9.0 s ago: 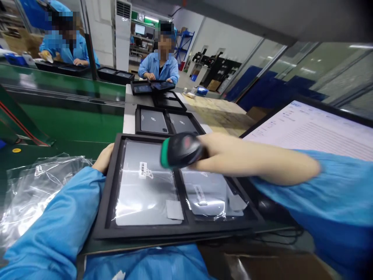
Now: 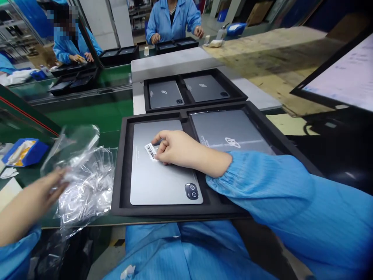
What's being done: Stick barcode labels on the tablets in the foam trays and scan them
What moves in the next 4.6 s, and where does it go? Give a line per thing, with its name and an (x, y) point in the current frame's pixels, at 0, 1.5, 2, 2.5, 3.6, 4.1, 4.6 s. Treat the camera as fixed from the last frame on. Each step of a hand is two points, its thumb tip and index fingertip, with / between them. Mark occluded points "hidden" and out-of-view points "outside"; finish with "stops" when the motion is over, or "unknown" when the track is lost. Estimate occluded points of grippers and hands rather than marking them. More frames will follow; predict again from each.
silver tablet: (163, 165) (174, 159) (175, 151) stops
clear plastic sleeve: (233, 142) (233, 142) (224, 141) (217, 140) (196, 139) hidden hidden
white barcode label: hidden (229, 167) hidden hidden (230, 168) (228, 167) (306, 150)
left hand: (78, 191)/(80, 182) (186, 164)/(186, 164) unknown
right hand: (159, 159)/(152, 147) (232, 94)/(244, 97) outside (367, 137)/(354, 147) (221, 164)/(221, 156) (225, 175)/(217, 165) (285, 155)/(269, 140)

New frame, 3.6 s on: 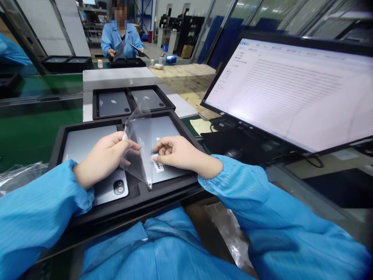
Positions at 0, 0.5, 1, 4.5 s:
handheld barcode scanner: hidden (204, 140) (204, 140) (101, 138)
white barcode label: (158, 163) (156, 163) (171, 141) hidden
right hand: (153, 162)/(154, 155) (156, 170)/(151, 163) (167, 146)/(161, 138) (122, 152)/(120, 144)

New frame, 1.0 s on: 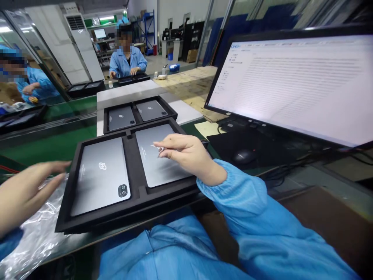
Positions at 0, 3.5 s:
handheld barcode scanner: (204, 142) (106, 150)
right hand: (157, 153)/(152, 146) (124, 161)/(122, 154)

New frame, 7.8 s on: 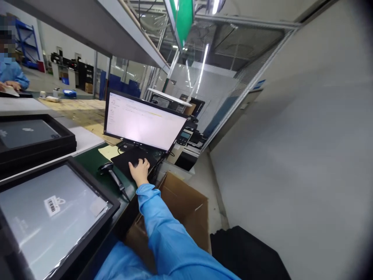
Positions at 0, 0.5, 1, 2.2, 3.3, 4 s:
black computer mouse: (139, 163) (139, 160) hidden hidden (138, 171) (138, 171)
clear plastic sleeve: (52, 219) (52, 219) (52, 219) (52, 219) (52, 219) (61, 205)
right hand: (130, 164)/(139, 160) (130, 163)/(140, 156) (52, 188)/(47, 173) outside outside (110, 183)/(114, 188)

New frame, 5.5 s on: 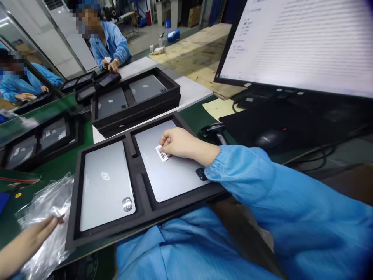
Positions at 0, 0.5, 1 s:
silver tablet: (169, 162) (167, 155) (150, 156)
white barcode label: (162, 153) (208, 132) (172, 157)
right hand: (161, 154)/(161, 148) (202, 124)/(214, 126) (166, 153)/(171, 143)

